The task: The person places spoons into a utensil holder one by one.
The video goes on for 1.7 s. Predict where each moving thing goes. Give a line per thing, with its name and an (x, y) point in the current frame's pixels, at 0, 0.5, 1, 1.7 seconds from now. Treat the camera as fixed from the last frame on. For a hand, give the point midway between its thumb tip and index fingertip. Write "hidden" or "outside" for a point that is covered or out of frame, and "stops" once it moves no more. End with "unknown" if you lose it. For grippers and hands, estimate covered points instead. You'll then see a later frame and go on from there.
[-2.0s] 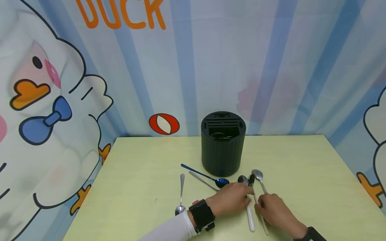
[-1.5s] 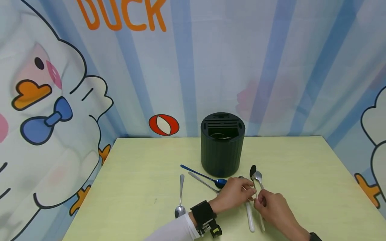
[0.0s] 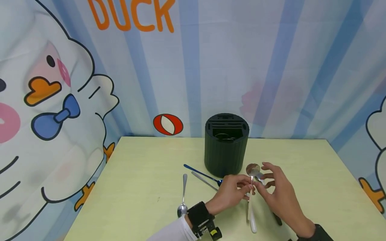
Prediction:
slim gold-tinted spoon: (250, 191) (249, 187) (250, 169) (248, 140)
left hand: (248, 181) (249, 175) (248, 161) (246, 133)
right hand: (253, 169) (249, 160) (248, 147) (249, 120)

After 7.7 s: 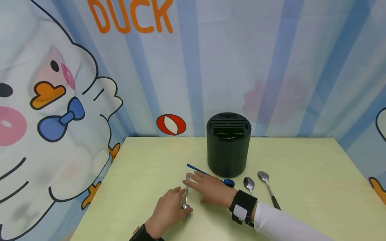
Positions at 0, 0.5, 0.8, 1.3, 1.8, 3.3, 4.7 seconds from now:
short silver spoon: (187, 195) (188, 195) (191, 199) (189, 196) (188, 183) (219, 160) (223, 132)
left hand: (189, 197) (184, 202) (182, 202) (180, 194) (182, 175) (219, 149) (225, 132)
right hand: (191, 186) (189, 191) (192, 192) (195, 189) (194, 182) (218, 163) (228, 111)

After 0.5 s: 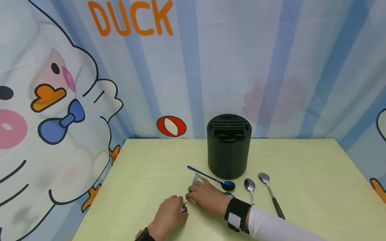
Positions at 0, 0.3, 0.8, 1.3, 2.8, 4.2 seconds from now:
short silver spoon: (188, 197) (191, 201) (190, 197) (189, 185) (220, 162) (224, 134)
left hand: (184, 204) (183, 204) (180, 196) (182, 177) (219, 150) (225, 133)
right hand: (190, 193) (193, 194) (195, 191) (195, 183) (218, 164) (229, 113)

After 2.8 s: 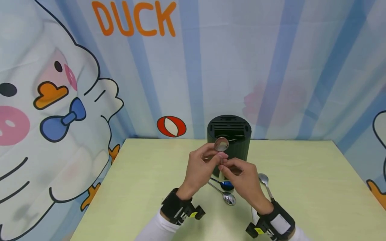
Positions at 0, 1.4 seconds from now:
short silver spoon: (221, 161) (227, 132)
left hand: (220, 150) (226, 133)
right hand: (219, 164) (230, 113)

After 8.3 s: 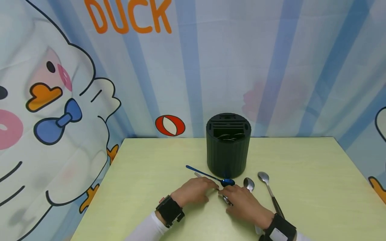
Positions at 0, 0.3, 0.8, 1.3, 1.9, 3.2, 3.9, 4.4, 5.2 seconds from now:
round-bowled silver spoon: (216, 189) (214, 194) (212, 198) (212, 189) (214, 182) (230, 173) (236, 153) (236, 143) (238, 124)
left hand: (210, 187) (210, 192) (208, 191) (209, 185) (215, 181) (228, 172) (234, 154) (233, 144) (235, 126)
right hand: (221, 195) (222, 195) (224, 195) (223, 182) (226, 166) (230, 156) (238, 137) (238, 126) (241, 109)

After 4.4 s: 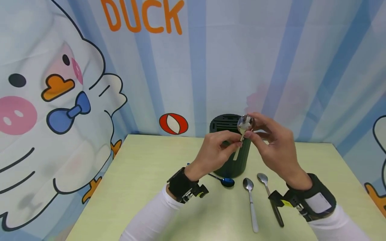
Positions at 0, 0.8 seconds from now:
round-bowled silver spoon: (240, 141) (243, 123)
left hand: (237, 142) (239, 125)
right hand: (243, 125) (247, 109)

